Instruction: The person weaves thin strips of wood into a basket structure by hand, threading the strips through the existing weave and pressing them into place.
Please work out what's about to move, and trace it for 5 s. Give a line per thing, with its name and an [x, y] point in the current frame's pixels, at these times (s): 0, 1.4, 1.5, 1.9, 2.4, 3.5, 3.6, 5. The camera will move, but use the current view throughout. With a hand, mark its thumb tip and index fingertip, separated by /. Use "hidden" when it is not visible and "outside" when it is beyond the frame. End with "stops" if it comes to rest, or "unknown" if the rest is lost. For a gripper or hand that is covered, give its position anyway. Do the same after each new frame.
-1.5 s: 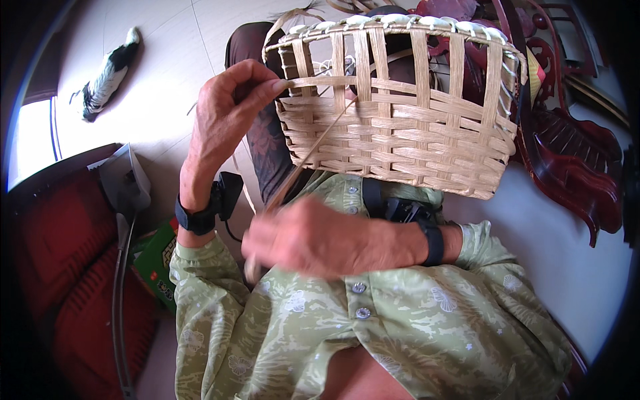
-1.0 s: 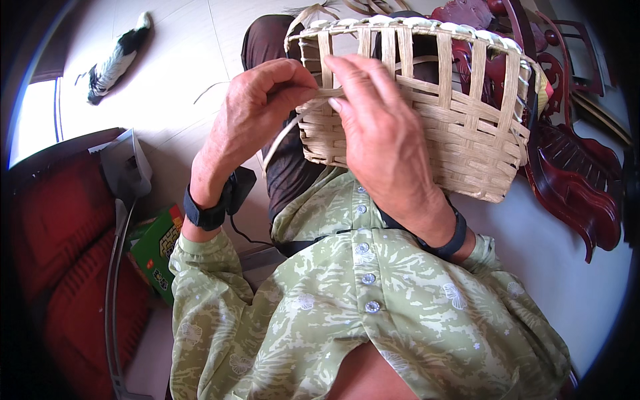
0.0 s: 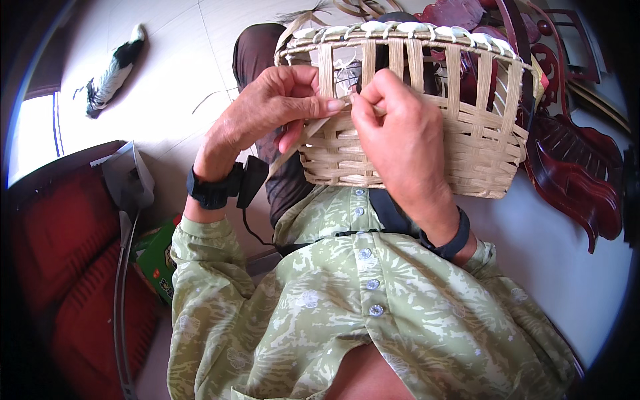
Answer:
long thin weaving strip: [340, 103] [313, 118] [310, 121] [284, 133] [364, 146] [373, 72] [373, 71] [246, 135]
left hand: [335, 102]/[323, 111] [304, 121]/[291, 113] [306, 122]/[289, 114] [297, 103]/[289, 114] [294, 101]/[292, 109] [298, 128]/[286, 132] [297, 125]/[286, 130] [176, 204]/[177, 202]
right hand: [358, 99]/[370, 97] [328, 167]/[330, 159] [327, 167]/[329, 159] [305, 175]/[299, 145] [409, 303]/[394, 302] [532, 87]/[525, 85] [528, 87]/[522, 86] [498, 110]/[512, 94]

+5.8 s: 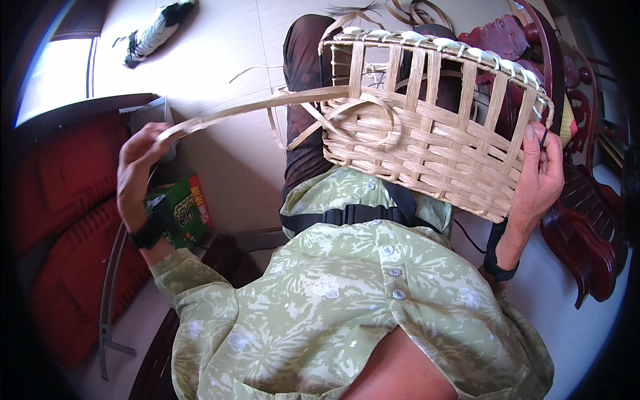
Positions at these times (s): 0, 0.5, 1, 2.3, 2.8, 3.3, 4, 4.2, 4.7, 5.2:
long thin weaving strip: [255, 104] [335, 90] [292, 91] [310, 98] [251, 84] [328, 86] [277, 83] [337, 84] [336, 89] [285, 91]
left hand: [164, 140]/[169, 131] [321, 90]/[318, 84] [249, 100]/[256, 95] [299, 111]/[298, 104] [179, 135]/[171, 122] [309, 86]/[314, 83] [224, 95]/[220, 71] [328, 94]/[332, 82] [320, 97]/[320, 90] [228, 102]/[231, 100]

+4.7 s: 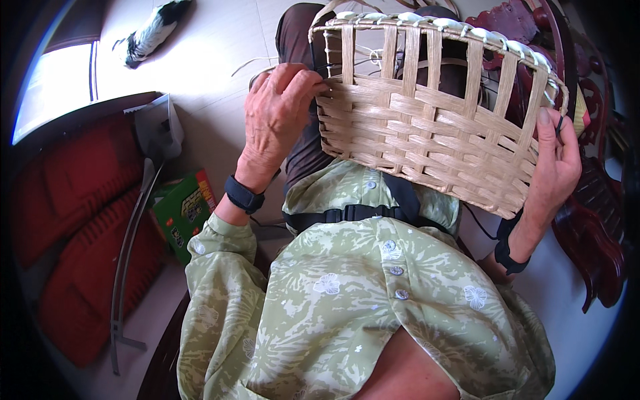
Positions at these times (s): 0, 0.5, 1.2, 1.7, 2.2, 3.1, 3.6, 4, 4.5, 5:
woven basket: [432, 114] [432, 114] [432, 115] [431, 116] [431, 113] [419, 106] [398, 88] [394, 85] [391, 88] [417, 101]
long thin weaving strip: [332, 80] [280, 85] [335, 79] [290, 77] [290, 65] [521, 184] [571, 180] [538, 154] [492, 137] [541, 160]
left hand: [315, 89]/[315, 82] [222, 99]/[225, 98] [320, 81]/[325, 69] [233, 91]/[238, 86] [252, 80]/[252, 59] [296, 74]/[300, 72] [293, 70]/[294, 72] [291, 70]/[291, 72] [292, 72]/[292, 73] [297, 75]/[297, 73]
right hand: [543, 111]/[541, 109] [545, 113]/[539, 110] [544, 114]/[539, 113] [545, 117]/[537, 113] [542, 110]/[538, 108] [548, 203]/[547, 198] unknown

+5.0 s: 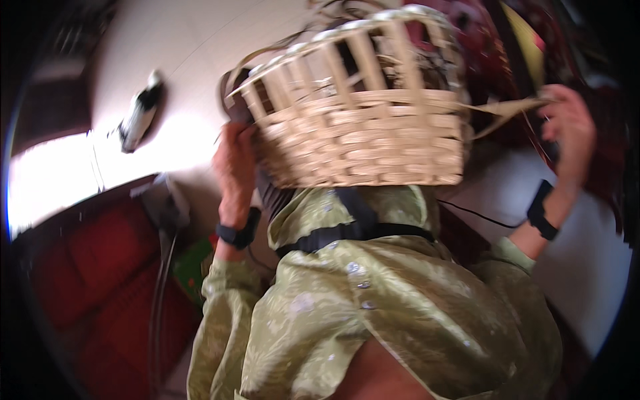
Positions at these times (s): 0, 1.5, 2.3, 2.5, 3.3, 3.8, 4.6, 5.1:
long thin weaving strip: [500, 107] [258, 126] [277, 115] [241, 130] [244, 120] [245, 131] stops
left hand: [244, 131]/[244, 129] [237, 131]/[241, 124] [263, 119]/[262, 111] [211, 145]/[219, 143] [217, 137]/[222, 133] [205, 150]/[201, 129] [199, 158]/[195, 133] [221, 126]/[220, 117]
right hand: [545, 88]/[542, 78] [466, 107]/[470, 93] [461, 105]/[467, 95] [460, 110]/[468, 98] [457, 110]/[466, 100] [456, 103]/[460, 92] stops

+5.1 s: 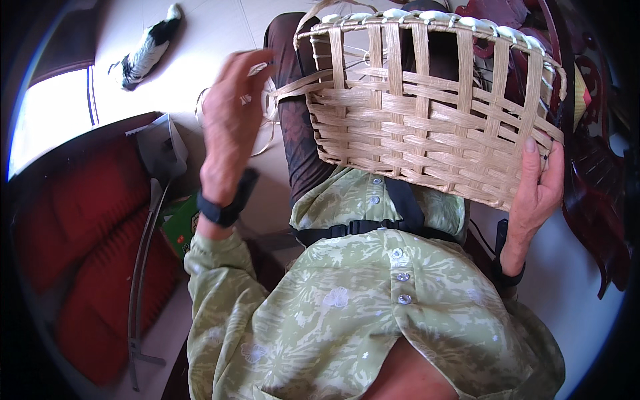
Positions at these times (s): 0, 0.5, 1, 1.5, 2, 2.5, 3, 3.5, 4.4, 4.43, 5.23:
long thin weaving strip: [298, 84] [307, 84] [216, 128] [328, 81] [230, 117] [328, 79] [215, 108] [327, 77] [324, 78] [316, 78] [313, 80]
left hand: [269, 74]/[272, 63] [290, 80]/[290, 75] [103, 191]/[99, 192] [316, 85]/[317, 79] [109, 189]/[106, 195] [318, 78]/[321, 66] [110, 162]/[110, 170] [314, 81]/[321, 69] [303, 83]/[308, 73] [278, 85]/[282, 76] [289, 85]/[291, 80]
right hand: [529, 141]/[531, 131] [525, 146]/[531, 137] [529, 146]/[528, 134] [526, 148]/[530, 139] [524, 148]/[525, 140] [528, 145]/[530, 139] [524, 150]/[525, 139] [524, 146]/[528, 139] [520, 148]/[527, 140] [521, 149]/[528, 141] [524, 154]/[524, 145]

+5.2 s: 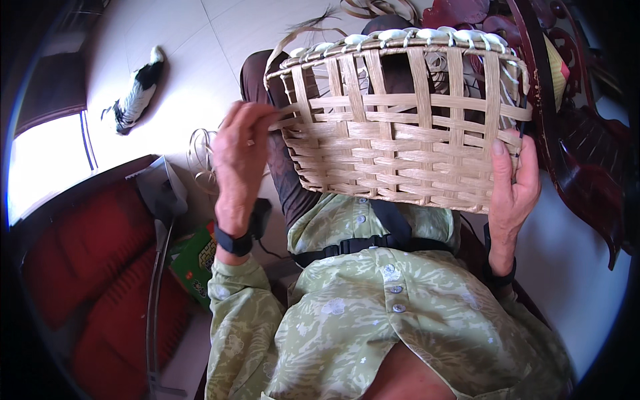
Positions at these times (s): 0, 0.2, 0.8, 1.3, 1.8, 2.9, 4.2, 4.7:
woven basket: [398, 122] [398, 121] [404, 114] [444, 95] [435, 118] [373, 116] stops
long thin weaving strip: [286, 112] [224, 128] [273, 123] [273, 123] [273, 123] [273, 123] [341, 185] [343, 178]
left hand: [263, 121]/[265, 116] [148, 174]/[147, 176] [226, 95]/[223, 72] [347, 35]/[349, 47] [337, 135]/[346, 139] [279, 108]/[299, 118] [292, 136]/[278, 106] [319, 191]/[323, 174]
right hand: [499, 144]/[500, 134] [499, 143]/[500, 132] [492, 128]/[497, 124] [544, 50]/[539, 50] outside [349, 229]/[352, 210] [337, 206]/[326, 211] [339, 197]/[334, 208]

